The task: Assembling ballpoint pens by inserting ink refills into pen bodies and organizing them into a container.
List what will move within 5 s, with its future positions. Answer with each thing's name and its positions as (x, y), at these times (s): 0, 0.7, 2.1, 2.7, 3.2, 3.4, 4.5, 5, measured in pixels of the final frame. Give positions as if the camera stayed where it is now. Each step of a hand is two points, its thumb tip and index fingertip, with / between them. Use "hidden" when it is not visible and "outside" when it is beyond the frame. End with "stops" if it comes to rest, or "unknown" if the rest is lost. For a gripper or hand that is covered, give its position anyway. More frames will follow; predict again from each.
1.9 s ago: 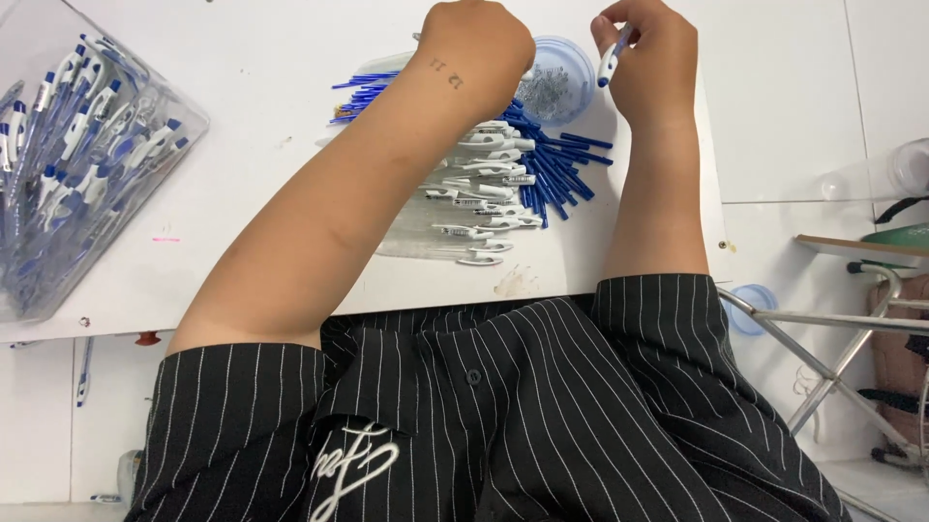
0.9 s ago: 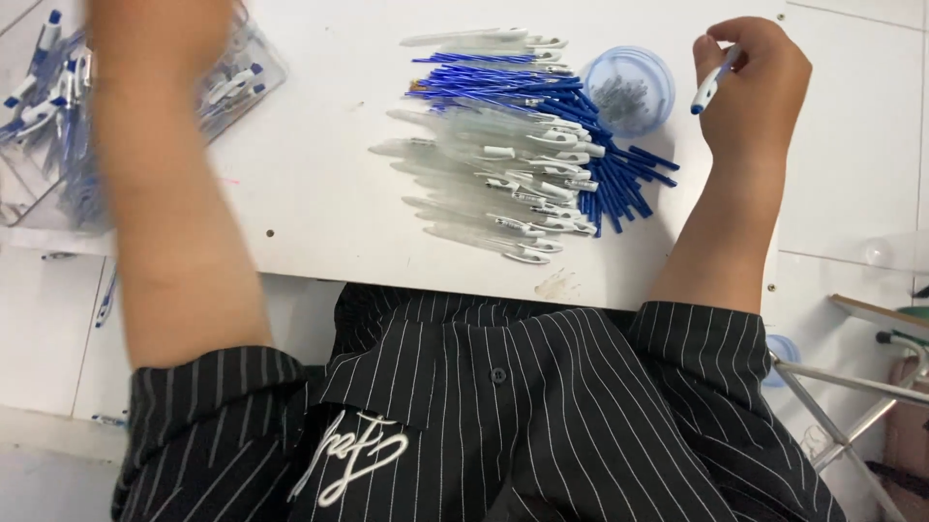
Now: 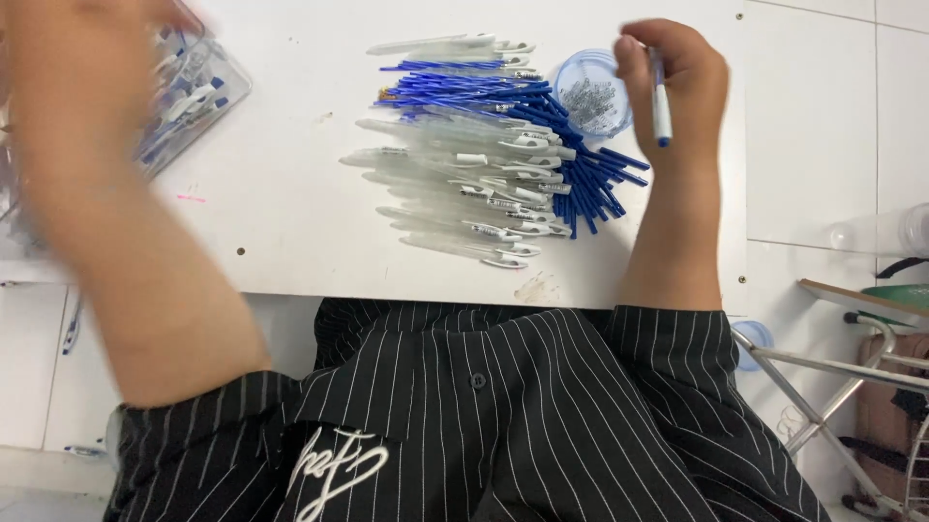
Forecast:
blue and white ballpoint pen: (659, 90) (648, 102) (673, 97) (632, 123) (653, 108) (725, 96) (544, 169) (686, 106)
clear pen with white clip: hidden (523, 86) (503, 155) (496, 147) (522, 145) (521, 148) (490, 114) (576, 94)
dark blue pen plunger: hidden hidden (582, 80) (558, 43) (577, 76) (637, 56) hidden hidden
blue ink refill: hidden hidden hidden hidden hidden hidden (501, 136) (566, 100)
left hand: (186, 45)/(260, 50) (516, 89)/(545, 79) (515, 150)/(565, 93) (506, 134)/(548, 69) (518, 157)/(568, 77) (516, 163)/(573, 90) (489, 81)/(468, 47) (531, 110)/(554, 113)
right hand: (625, 41)/(619, 35) (642, 41)/(558, 30) (607, 54)/(594, 66) (573, 75)/(535, 69) (610, 48)/(575, 46) (668, 20)/(652, 38) (502, 135)/(501, 114) (649, 43)/(604, 59)

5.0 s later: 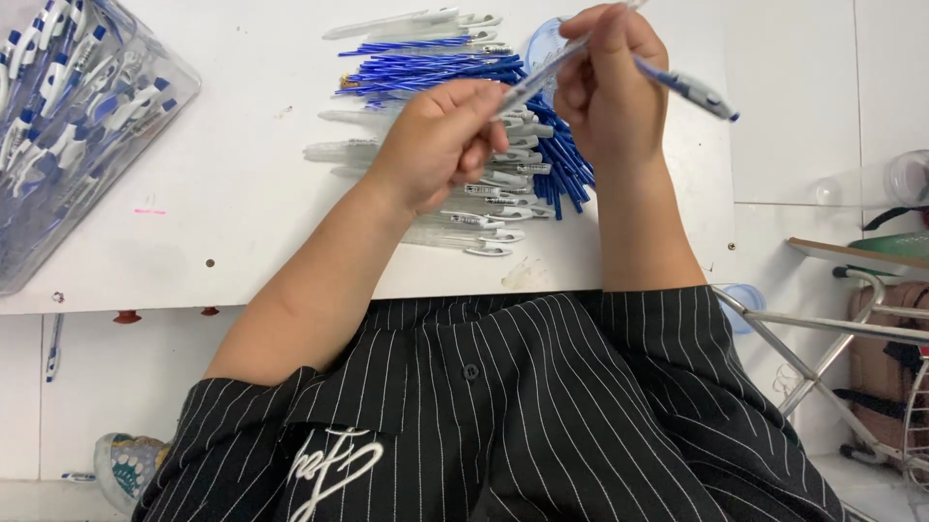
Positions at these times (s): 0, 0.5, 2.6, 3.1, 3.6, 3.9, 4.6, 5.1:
blue and white ballpoint pen: (660, 77) (710, 60) outside (703, 49) (730, 42) (648, 68) (573, 102) (602, 81)
clear pen with white clip: (544, 73) (635, 29) (417, 12) (417, 12) (417, 12) hidden hidden hidden
clear pen with white clip: hidden hidden hidden hidden hidden (432, 14) (475, 70) (482, 121)
dark blue pen plunger: hidden hidden hidden hidden hidden hidden outside (530, 32)
right hand: (617, 11)/(571, 33) outside/(647, 20) outside (654, 32)/(647, 33) outside outside (499, 72)/(494, 52) (540, 27)/(510, 16)

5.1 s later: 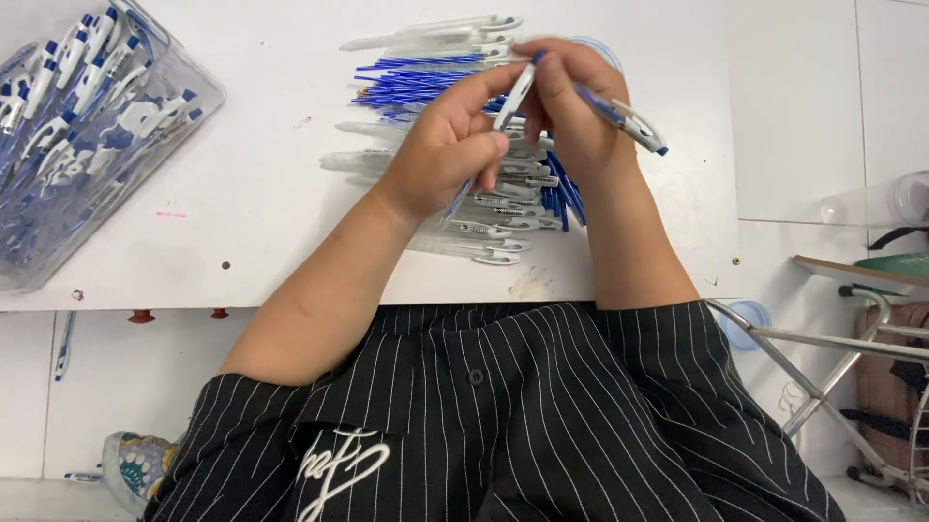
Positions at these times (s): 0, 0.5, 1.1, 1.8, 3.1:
blue and white ballpoint pen: (605, 107) (627, 93) (608, 98) (605, 150) (734, 71)
clear pen with white clip: (489, 142) (469, 137) (489, 139) (466, 124) (652, 30)
dark blue pen plunger: (537, 59) (519, 31) (541, 41) hidden hidden
blue ink refill: (473, 174) (457, 163) (459, 157) (460, 150) (511, 85)
left hand: (503, 139)/(528, 70) (484, 129)/(518, 53) (503, 142)/(523, 55) (471, 64)/(490, 41) (474, 88)/(496, 84)
right hand: (547, 56)/(518, 44) (620, 36)/(537, 17) (566, 42)/(541, 29) (552, 128)/(560, 98) outside/(664, 16)

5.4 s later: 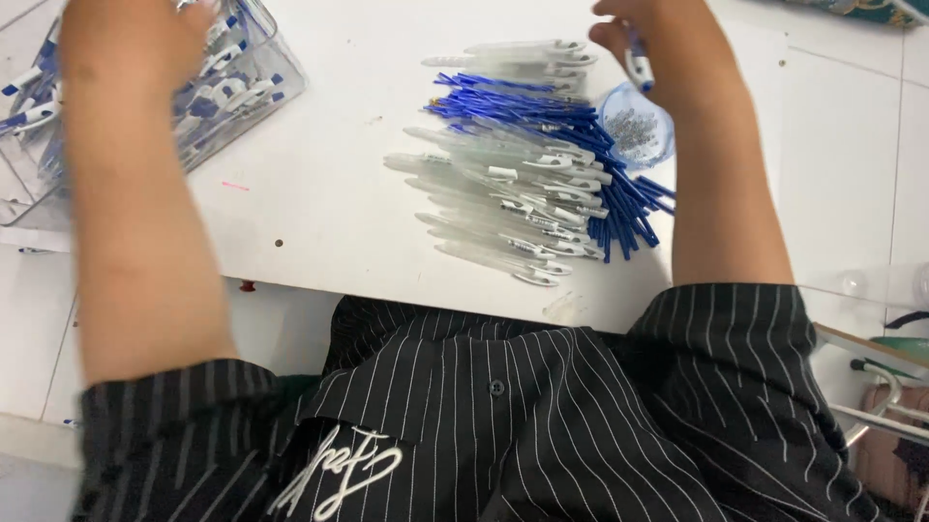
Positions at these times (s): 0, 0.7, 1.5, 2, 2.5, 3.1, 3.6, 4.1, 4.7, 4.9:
blue and white ballpoint pen: (636, 52) (774, 131) (653, 147) (654, 152) (679, 131) (671, 138) (684, 133) (709, 132) (681, 148) (625, 211)
clear pen with white clip: hidden hidden (563, 101) (567, 105) (554, 161) (539, 152) (560, 163) (553, 166) (554, 149) (554, 150)
dark blue pen plunger: hidden hidden (588, 24) (590, 31) (594, 42) (597, 55) (615, 101) (622, 114) (611, 70) (601, 69)
left hand: (210, 5)/(191, 5) outside (575, 110)/(585, 76) (577, 118)/(578, 82) (563, 166)/(617, 104) (556, 147)/(587, 75) (565, 166)/(619, 88) (564, 174)/(619, 109) (560, 156)/(588, 81) (566, 156)/(590, 78)
right hand: (593, 36)/(597, 21) (729, 56)/(697, 47) (582, 117)/(581, 92) (585, 114)/(580, 98) (627, 83)/(603, 95) (616, 98)/(582, 70) (635, 74)/(611, 76) (636, 93)/(619, 105) (645, 110)/(589, 76) (583, 134)/(576, 97)

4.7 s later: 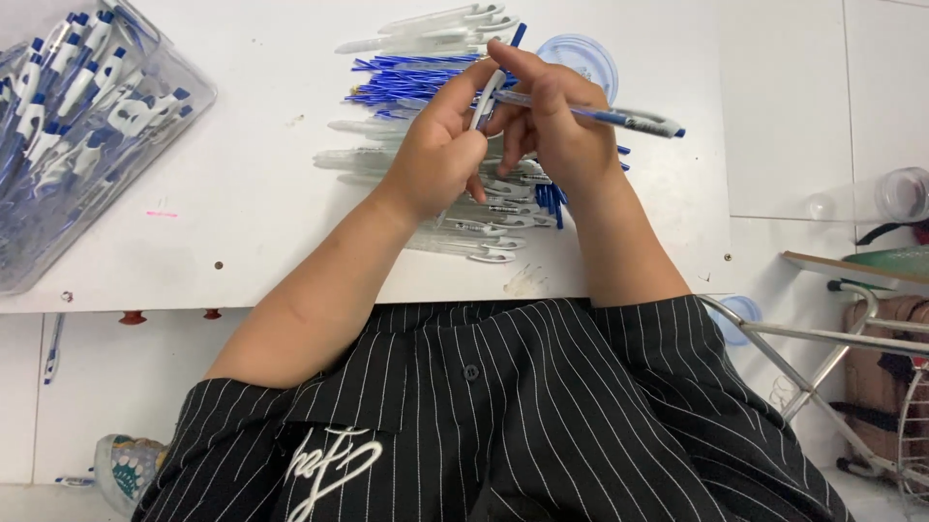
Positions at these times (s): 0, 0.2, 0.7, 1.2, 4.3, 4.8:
blue and white ballpoint pen: (595, 113) (551, 188) (659, 128) (605, 168) (579, 75) (691, 94)
clear pen with white clip: (473, 133) (472, 135) (488, 156) (466, 130) hidden hidden
dark blue pen plunger: (514, 41) (502, 42) (561, 78) hidden hidden hidden
left hand: (478, 141)/(495, 56) (485, 139)/(494, 53) (487, 169)/(539, 88) (473, 123)/(464, 55) (86, 95)/(67, 77) outside/(34, 9)
right hand: (547, 80)/(492, 51) (495, 114)/(476, 77) (595, 41)/(571, 55) (552, 142)/(562, 125) (527, 34)/(541, 41) outside/(612, 8)

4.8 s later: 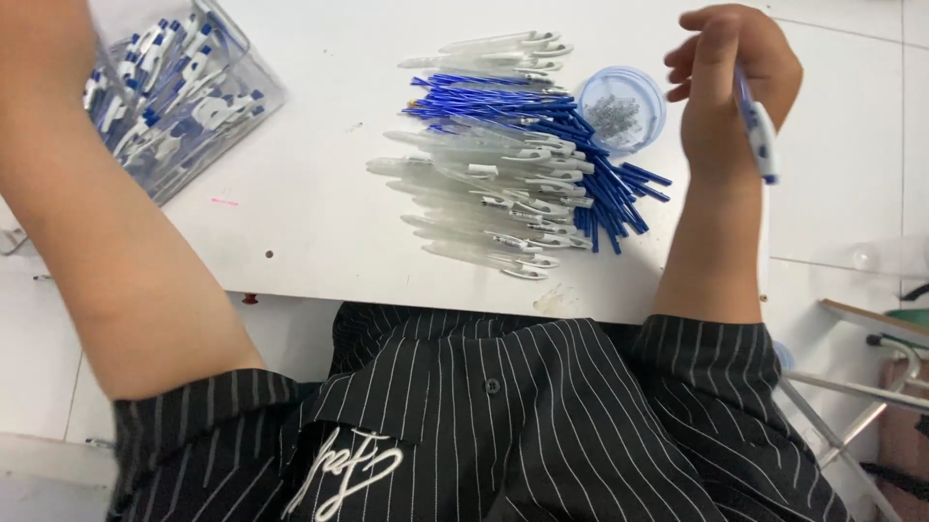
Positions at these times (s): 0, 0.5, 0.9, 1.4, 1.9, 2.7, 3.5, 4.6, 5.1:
blue and white ballpoint pen: (752, 119) (653, 142) (623, 136) (653, 126) (658, 130) (657, 131) (652, 183) (724, 102) (693, 96)
clear pen with white clip: hidden (523, 127) (518, 120) (526, 155) (501, 151) (522, 169) (549, 127) (630, 95) (649, 107)
dark blue pen plunger: hidden (553, 42) (551, 41) (573, 78) (559, 59) (589, 86) hidden hidden hidden
blue ink refill: hidden (518, 141) (511, 140) (519, 164) (495, 162) (512, 182) (554, 129) (549, 102) (503, 96)
left hand: outside (523, 92)/(553, 55) (523, 91)/(545, 52) (535, 134)/(568, 86) (517, 117)/(556, 67) (538, 142)/(578, 88) (510, 91)/(494, 92) (536, 118)/(544, 115) (501, 92)/(510, 92)
right hand: (718, 20)/(679, 32) (570, 106)/(568, 84) (543, 109)/(536, 95) (592, 76)/(566, 64) (631, 73)/(564, 55) (596, 69)/(570, 79) (573, 166)/(584, 120) (645, 53)/(620, 77) (629, 81)/(637, 112)

